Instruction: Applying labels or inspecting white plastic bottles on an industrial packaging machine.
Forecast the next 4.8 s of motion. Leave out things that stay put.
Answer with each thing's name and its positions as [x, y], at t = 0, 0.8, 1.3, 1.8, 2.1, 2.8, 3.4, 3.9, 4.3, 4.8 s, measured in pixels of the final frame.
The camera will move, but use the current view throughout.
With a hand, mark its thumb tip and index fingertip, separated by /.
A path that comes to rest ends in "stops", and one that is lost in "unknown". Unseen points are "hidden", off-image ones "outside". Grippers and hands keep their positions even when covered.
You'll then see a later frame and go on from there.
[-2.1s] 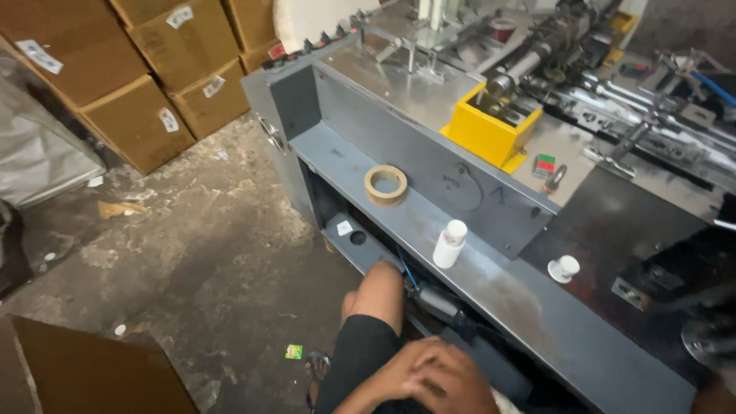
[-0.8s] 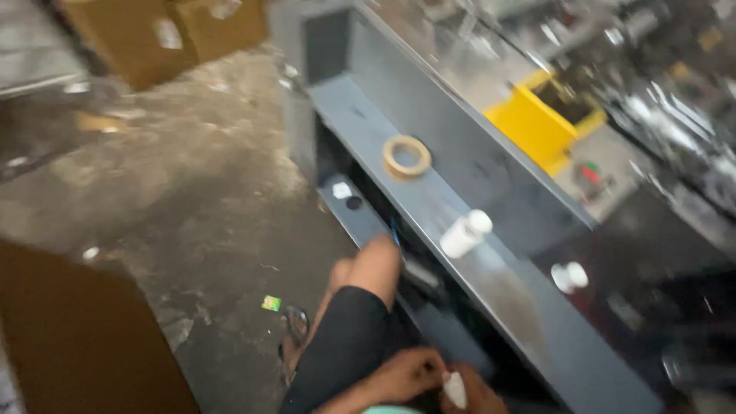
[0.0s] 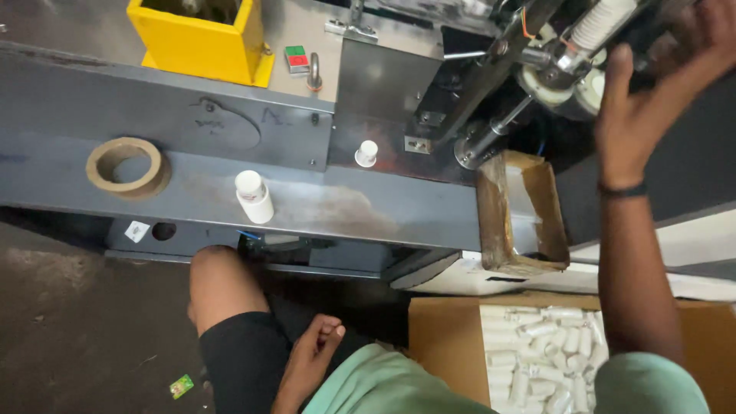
short stack of white paper cups: [366, 153] [366, 153] [363, 172] [320, 211] [314, 212] [309, 207] [306, 207] [304, 201] [313, 201] [338, 201]
small stack of white paper cups: [601, 22] outside [363, 167] hidden hidden hidden hidden hidden hidden hidden
left hand: [342, 328]/[339, 325] [345, 335]/[337, 331] [341, 344]/[333, 339] [347, 348]/[339, 343] [348, 345]/[340, 339] [349, 340]/[341, 334] [286, 247]/[251, 221] [299, 217]/[266, 188] [332, 298]/[321, 280] [333, 307]/[323, 290]
right hand: [608, 69]/[673, 42] [495, 42]/outside [351, 185]/[361, 162] [306, 235]/[315, 209] [307, 238]/[319, 202] [311, 231]/[323, 205] [315, 232]/[323, 202] [310, 225]/[320, 187] [316, 228]/[327, 192] [327, 225]/[345, 187]

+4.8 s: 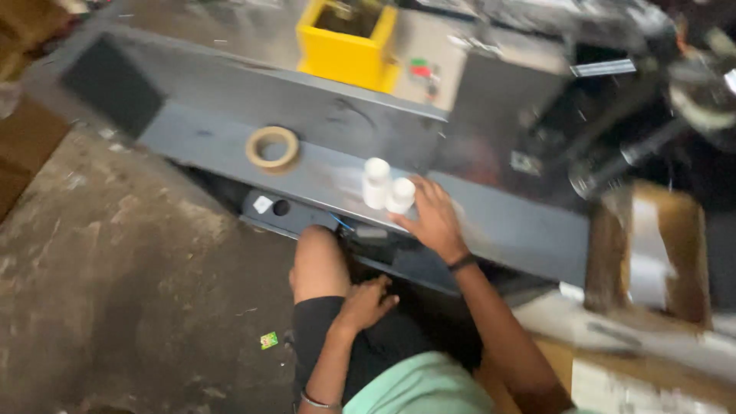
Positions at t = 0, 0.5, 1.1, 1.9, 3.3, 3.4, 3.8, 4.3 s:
short stack of white paper cups: [400, 194] [385, 200] [380, 202] [382, 202] [388, 199] stops
right hand: [389, 216]/[408, 181] [380, 221]/[397, 183] stops

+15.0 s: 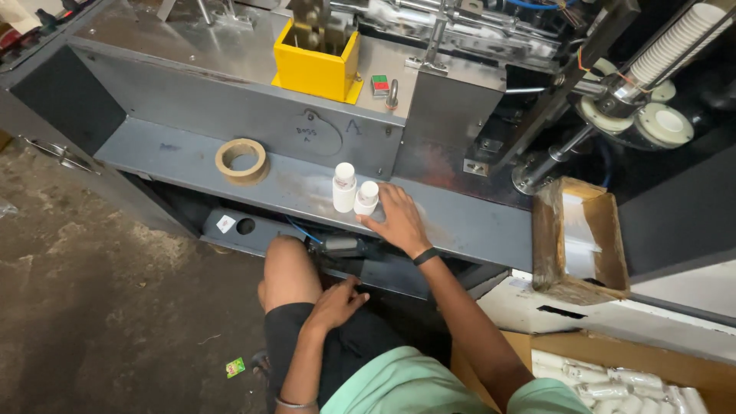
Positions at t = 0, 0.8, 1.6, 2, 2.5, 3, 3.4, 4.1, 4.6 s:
left hand: [366, 297]/[357, 283] [366, 298]/[358, 284] [362, 295]/[354, 279] [361, 289]/[353, 275] [364, 283]/[357, 270] [365, 285]/[358, 273] [367, 288]/[359, 273] [365, 282]/[359, 267] [364, 281]/[357, 269]

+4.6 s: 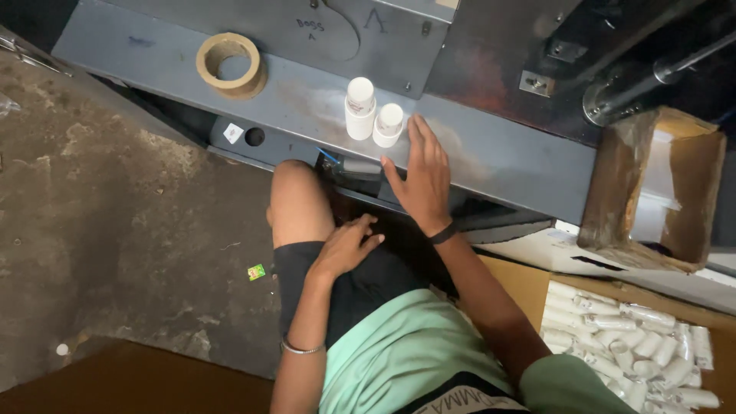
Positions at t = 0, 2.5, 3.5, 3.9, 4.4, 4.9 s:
tall stack of white paper cups: hidden [661, 44] [414, 103] [406, 101] [427, 92] [501, 90]
right hand: [384, 160]/[414, 120] [589, 129]/[644, 45] [381, 135]/[398, 97] [381, 139]/[403, 90] [392, 126]/[415, 72] [460, 109]/[492, 73]

